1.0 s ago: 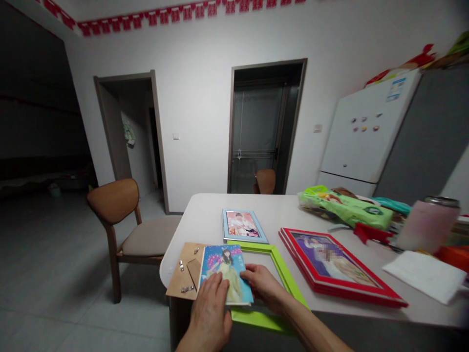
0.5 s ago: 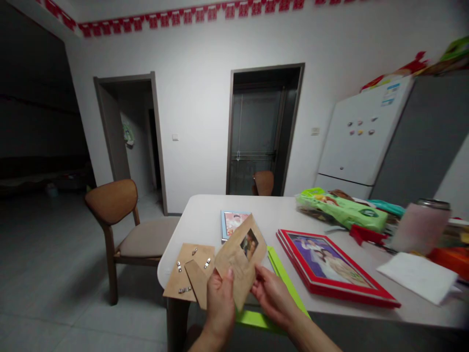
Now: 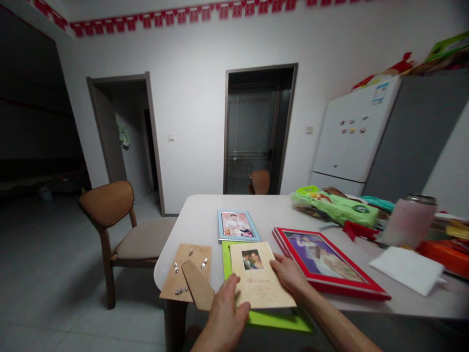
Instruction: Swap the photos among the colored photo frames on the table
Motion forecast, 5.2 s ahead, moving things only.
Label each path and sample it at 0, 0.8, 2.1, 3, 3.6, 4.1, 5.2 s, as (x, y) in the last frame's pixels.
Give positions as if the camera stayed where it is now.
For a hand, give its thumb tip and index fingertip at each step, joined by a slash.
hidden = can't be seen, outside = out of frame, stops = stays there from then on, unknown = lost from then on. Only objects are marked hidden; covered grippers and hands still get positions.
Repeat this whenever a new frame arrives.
brown backing board with stand: (188, 273) (188, 273) (256, 277) (252, 276) (252, 272) (252, 274) (248, 275)
left hand: (244, 306)/(239, 277) (259, 337)/(252, 294) (258, 312)/(249, 275) (258, 329)/(248, 290) (256, 323)/(245, 287) (255, 327)/(244, 285) (252, 329)/(244, 306)
right hand: (268, 263)/(258, 257) (267, 266)/(271, 268) (280, 299)/(268, 280) (265, 272)/(263, 266) (266, 268)/(265, 271) (270, 275)/(262, 269) (242, 267)/(236, 263)

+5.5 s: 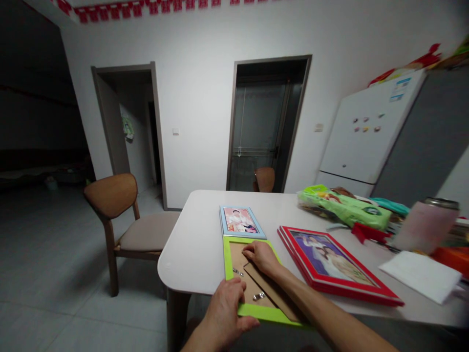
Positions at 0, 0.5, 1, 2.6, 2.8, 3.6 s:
lime green photo frame: (256, 275) (254, 275) (254, 275) (317, 221) (337, 227) (336, 236)
photo of girl in yellow dress: hidden hidden hidden (318, 220) (337, 227) (335, 235)
right hand: (246, 250)/(243, 253) (242, 242)/(245, 244) (259, 292)/(255, 297) (350, 243)/(348, 226) (375, 247)/(365, 233) (302, 235)/(292, 224)

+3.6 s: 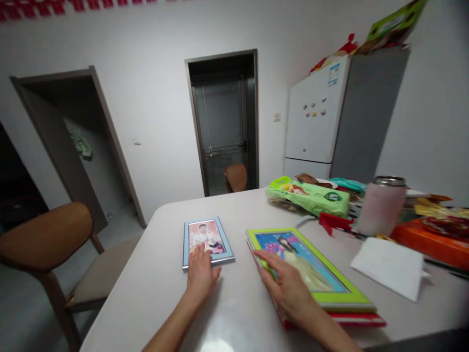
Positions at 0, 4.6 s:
light blue photo frame: (207, 242) (224, 329)
left hand: (218, 271)/(214, 254) (189, 351)/(185, 315)
right hand: (263, 268)/(252, 252) (237, 348)/(227, 342)

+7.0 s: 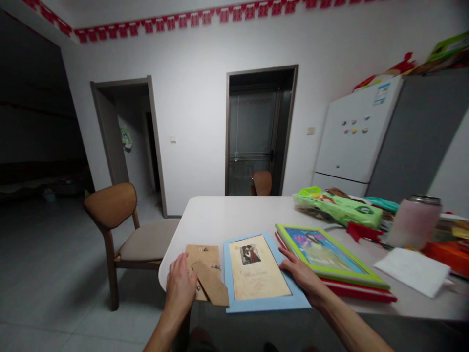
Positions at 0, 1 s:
brown backing board with stand: (202, 273) (192, 272)
left hand: (197, 271)/(194, 253) (206, 288)/(203, 274)

